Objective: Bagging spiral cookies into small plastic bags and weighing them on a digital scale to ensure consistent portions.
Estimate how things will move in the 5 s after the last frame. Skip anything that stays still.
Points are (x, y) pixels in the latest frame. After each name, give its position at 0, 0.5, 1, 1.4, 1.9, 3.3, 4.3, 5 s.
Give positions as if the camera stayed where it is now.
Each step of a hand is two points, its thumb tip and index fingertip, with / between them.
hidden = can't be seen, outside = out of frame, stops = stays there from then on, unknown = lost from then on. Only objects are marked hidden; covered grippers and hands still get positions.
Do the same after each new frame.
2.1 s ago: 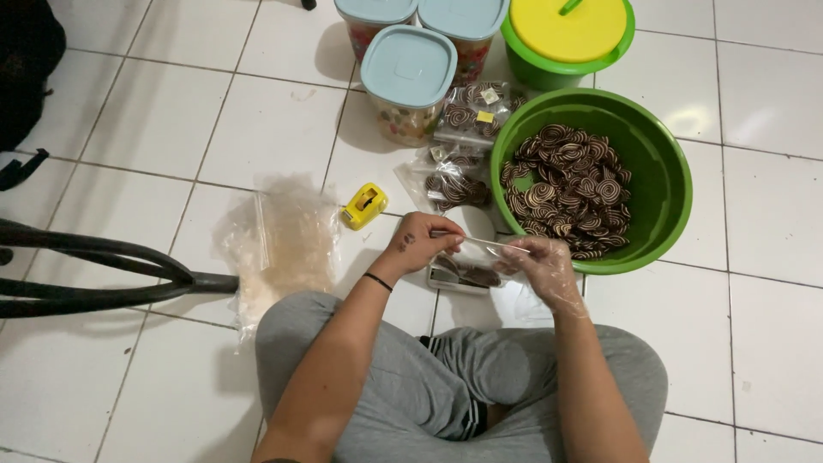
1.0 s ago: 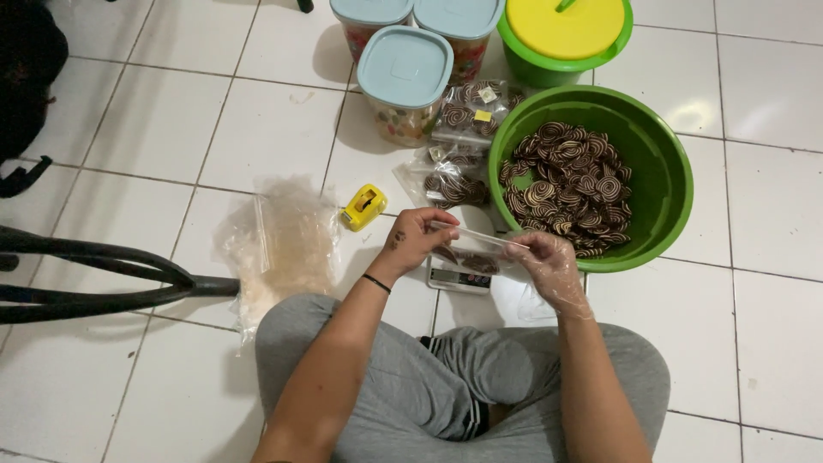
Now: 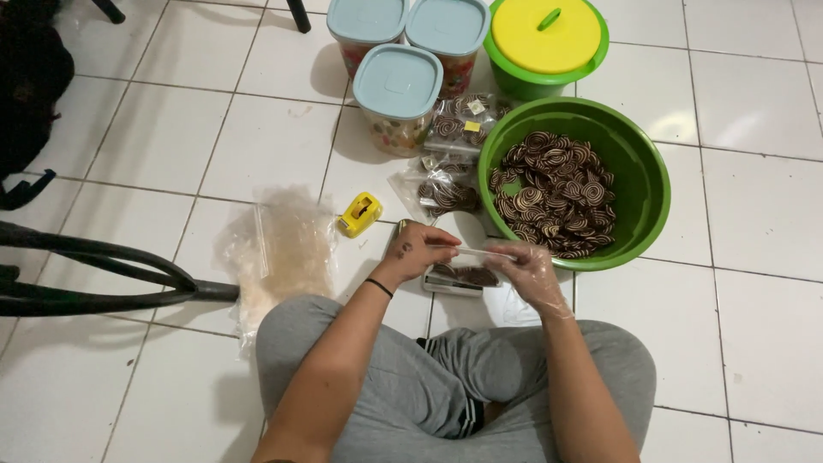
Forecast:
left hand: (454, 254)/(456, 243) (459, 262)/(463, 258) (447, 241)/(455, 234) (441, 239)/(453, 232) (440, 238)/(451, 232) (453, 255)/(456, 250) (455, 254)/(460, 251) (442, 247)/(447, 249)
right hand: (486, 263)/(489, 252) (476, 268)/(479, 262) (498, 251)/(499, 246) (504, 254)/(497, 247) (499, 254)/(497, 240) (476, 267)/(480, 262) (479, 264)/(479, 260) (484, 260)/(480, 260)

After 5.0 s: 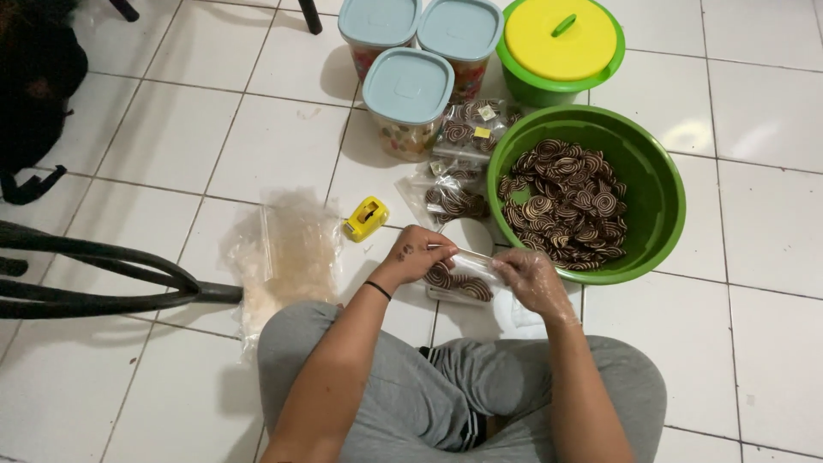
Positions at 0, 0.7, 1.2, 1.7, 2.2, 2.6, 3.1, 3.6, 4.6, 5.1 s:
small clear bag of spiral cookies: (463, 275) (461, 287) (428, 239) (388, 203) (393, 204) (391, 202) (391, 201) (394, 201) (404, 185) (461, 232)
left hand: (452, 253)/(457, 254) (455, 269)/(460, 269) (360, 220)/(360, 220) (369, 217)/(369, 219) (365, 215)/(369, 221) (363, 216)/(365, 223) (364, 217)/(363, 217) (352, 233)/(354, 240) (357, 197)/(361, 193) (432, 215)/(421, 183)
right hand: (494, 267)/(490, 267) (470, 285)/(469, 275) (431, 236)/(420, 232) (382, 211)/(389, 191) (387, 215)/(389, 212) (379, 215)/(386, 210) (378, 215)/(383, 209) (379, 217)/(385, 209) (412, 191)/(402, 183) (479, 237)/(484, 225)

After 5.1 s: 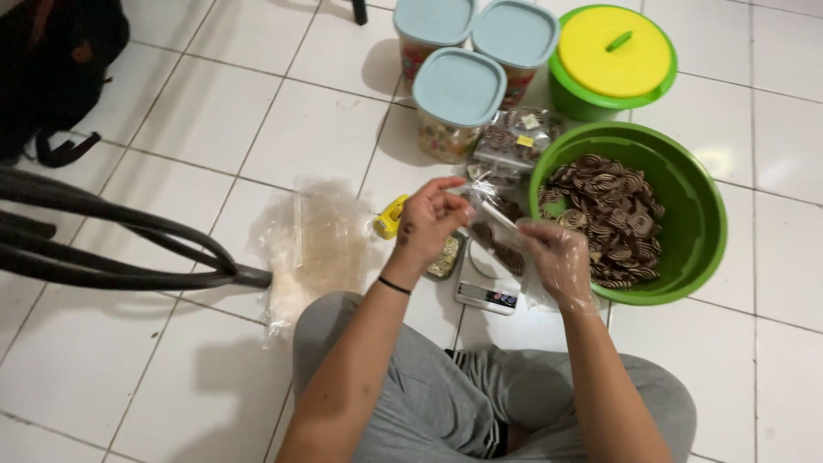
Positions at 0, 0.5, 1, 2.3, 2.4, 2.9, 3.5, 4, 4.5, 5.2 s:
small clear bag of spiral cookies: (495, 231) (522, 263) (518, 266) (512, 283) (511, 279) (507, 284) (500, 289) (494, 281) (496, 280) (501, 291)
left hand: (472, 213)/(462, 179) (514, 263)/(511, 222) (513, 260)/(500, 217) (504, 268)/(507, 269) (504, 267)/(507, 267) (505, 269)/(507, 269) (502, 273)/(502, 279) (492, 262)/(496, 265) (495, 270)/(495, 264) (496, 282)/(493, 282)
right hand: (514, 239)/(519, 227) (526, 260)/(535, 247) (523, 259)/(533, 246) (523, 276)/(536, 266) (524, 272)/(538, 265) (519, 276)/(517, 268) (514, 291)/(506, 288) (510, 280)/(508, 275) (506, 282)/(505, 274) (509, 288)/(505, 281)

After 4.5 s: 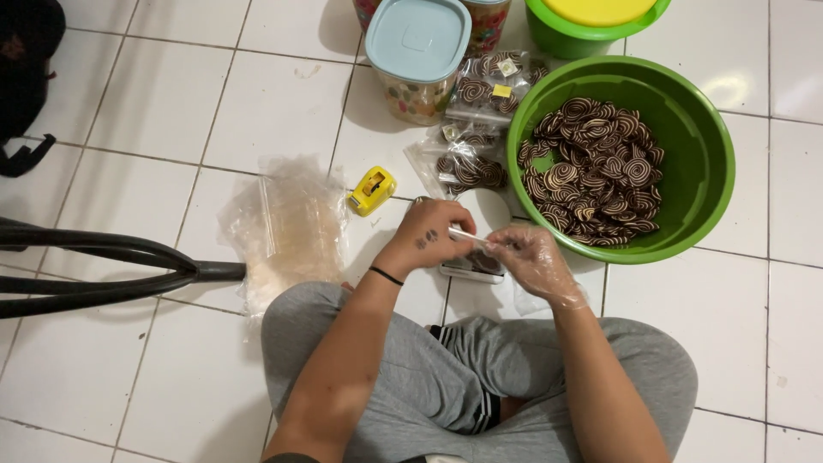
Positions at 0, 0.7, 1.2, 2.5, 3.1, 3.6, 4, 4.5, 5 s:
small clear bag of spiral cookies: (475, 253) (482, 264) (482, 250) (412, 155) (408, 142) (397, 130) stops
left hand: (472, 243)/(472, 236) (476, 254)/(474, 254) (463, 237)/(466, 236) (402, 138)/(405, 138) (411, 113)/(406, 124) (421, 141)/(418, 127) (421, 141)/(414, 126) (411, 133)/(411, 145) (354, 160)/(360, 147)
right hand: (486, 254)/(485, 246) (489, 260)/(485, 253) (501, 251)/(498, 244) (482, 230)/(484, 216) (478, 234)/(481, 222) (479, 236)/(481, 223) (478, 237)/(482, 223) (482, 236)/(485, 222) (478, 241)/(478, 224)

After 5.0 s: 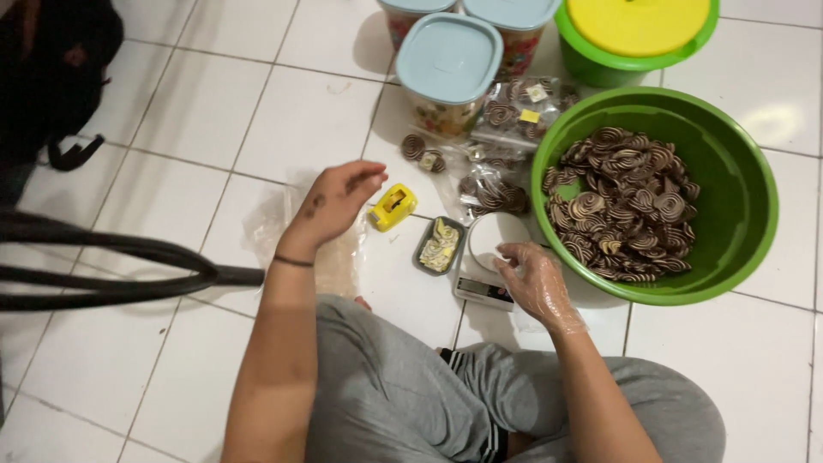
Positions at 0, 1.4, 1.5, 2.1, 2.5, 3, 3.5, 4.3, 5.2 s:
empty clear plastic bag: hidden hidden hidden (348, 241) (384, 248) (321, 228) (339, 237) (527, 237) (533, 292)
left hand: (379, 181)/(386, 168) (337, 171)/(344, 174) (338, 171)/(345, 173) (340, 174)/(344, 175) (348, 195)/(338, 193) (287, 169)/(276, 166) (288, 171)/(279, 178) (474, 253)/(478, 213) (543, 288)/(542, 278)
right hand: (498, 266)/(500, 249) (349, 253)/(348, 243) (351, 254)/(350, 247) (338, 239)/(342, 233) (388, 228)/(382, 220) (338, 232)/(327, 225) (346, 261)/(338, 251) (557, 247)/(552, 243) (533, 267)/(538, 284)

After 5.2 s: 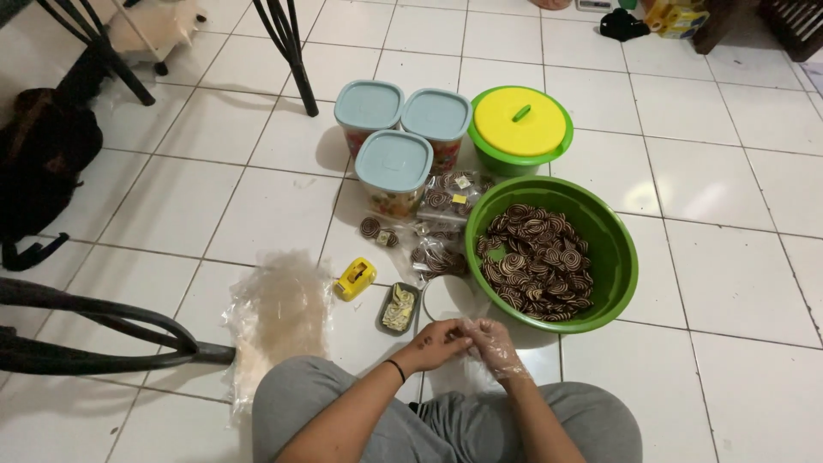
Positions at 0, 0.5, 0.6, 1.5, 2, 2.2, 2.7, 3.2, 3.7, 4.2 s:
empty clear plastic bag: (465, 345) (465, 335) (463, 336) (476, 361) (478, 358) (466, 344) (471, 336) (476, 336) (477, 312) (473, 298)
left hand: (472, 339)/(471, 331) (438, 316)/(442, 322) (432, 316)/(436, 323) (473, 351)/(469, 334) (466, 339)/(450, 354) (448, 315)/(435, 338) (460, 326)/(452, 336) (461, 327)/(452, 337) (462, 322)/(451, 332) (456, 331)/(449, 342)
right hand: (462, 323)/(468, 337) (485, 333)/(488, 328) (490, 335)/(494, 338) (476, 336)/(482, 335) (474, 329)/(477, 341) (479, 334)/(487, 339) (465, 342)/(468, 344) (477, 316)/(470, 315) (469, 321)/(481, 292) (471, 308)/(490, 277)

